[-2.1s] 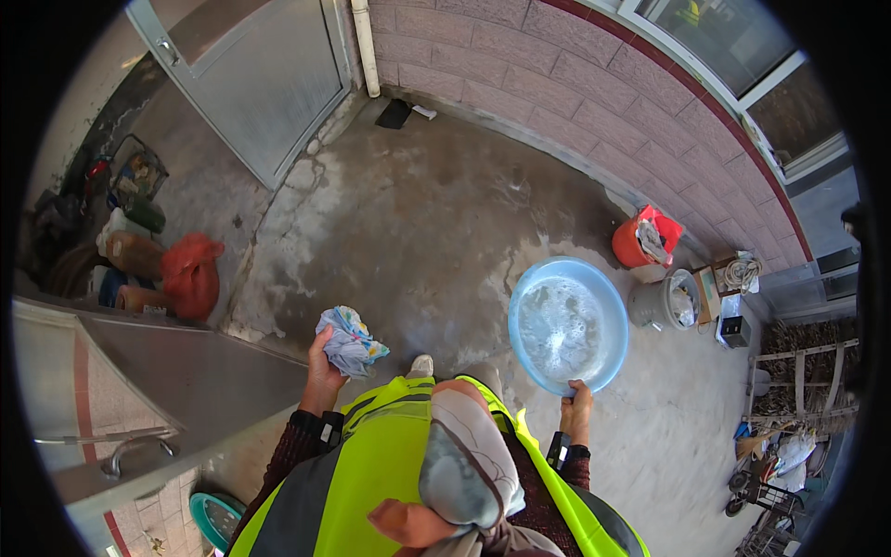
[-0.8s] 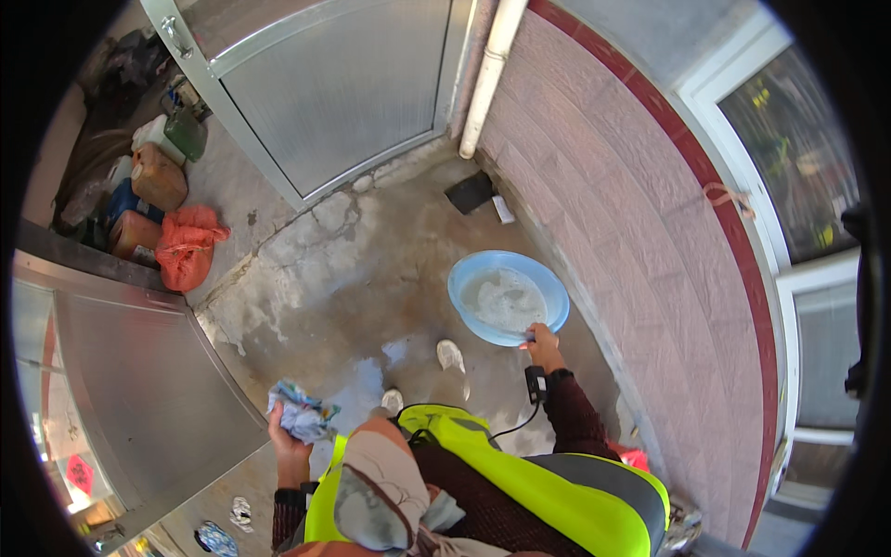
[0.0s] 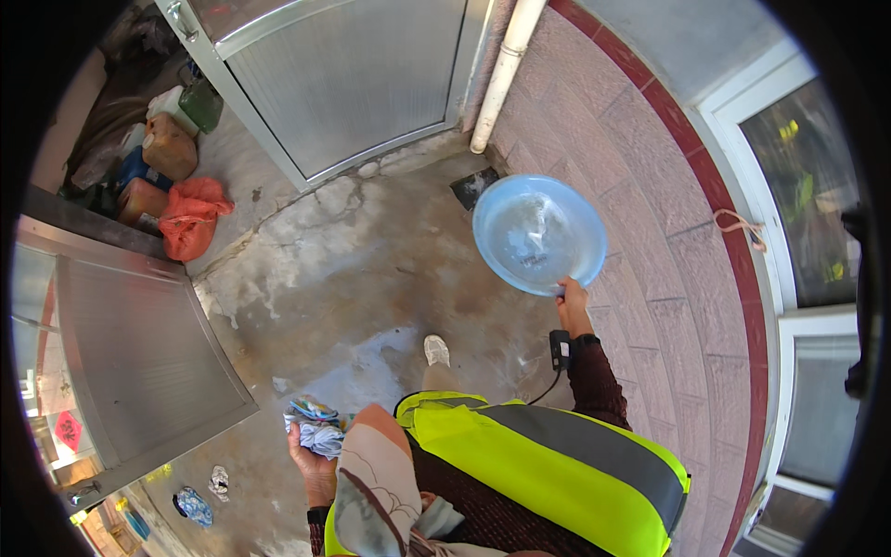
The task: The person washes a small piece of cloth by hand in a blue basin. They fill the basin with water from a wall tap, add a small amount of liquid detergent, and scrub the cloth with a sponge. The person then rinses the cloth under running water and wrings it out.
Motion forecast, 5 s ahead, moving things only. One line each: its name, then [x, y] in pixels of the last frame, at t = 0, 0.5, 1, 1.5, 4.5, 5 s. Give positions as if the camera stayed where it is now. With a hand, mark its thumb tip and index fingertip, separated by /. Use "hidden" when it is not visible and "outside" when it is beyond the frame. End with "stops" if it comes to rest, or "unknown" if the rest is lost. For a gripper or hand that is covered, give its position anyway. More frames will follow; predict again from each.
light blue plastic basin: [539, 234] [418, 299] [361, 322] [324, 236] outside [190, 556]
bundle of white and colorful patterned cloth: [317, 427] [311, 503] [306, 491] [309, 480] outside [186, 546]
left hand: [289, 425]/[301, 406] [284, 506]/[290, 491] [286, 490]/[292, 475] [295, 479]/[301, 464] outside outside
right hand: [560, 279]/[564, 282] [458, 359]/[463, 352] [420, 347]/[412, 341] [393, 287]/[382, 261] [202, 555]/[204, 549] [138, 457]/[138, 455]

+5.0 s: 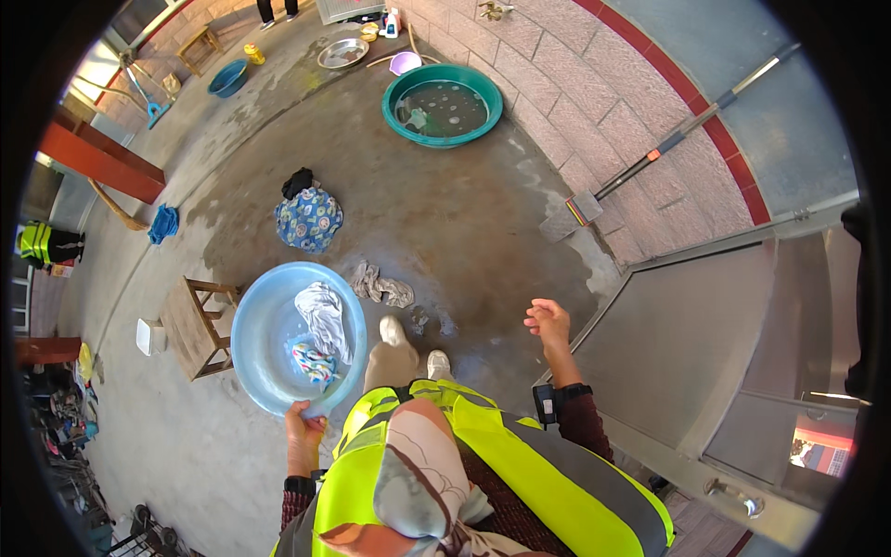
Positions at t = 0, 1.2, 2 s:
light blue plastic basin: [298, 340] [359, 95] [425, 60]
bundle of white and colorful patterned cloth: [320, 334] [375, 99] [435, 65]
brass tap handle: [493, 10] [493, 10] [484, 27]
left hand: [304, 400]/[306, 395] [343, 117]/[346, 123] [405, 69]/[405, 77]
right hand: [534, 309]/[531, 302] [515, 89]/[515, 92] [478, 39]/[493, 45]

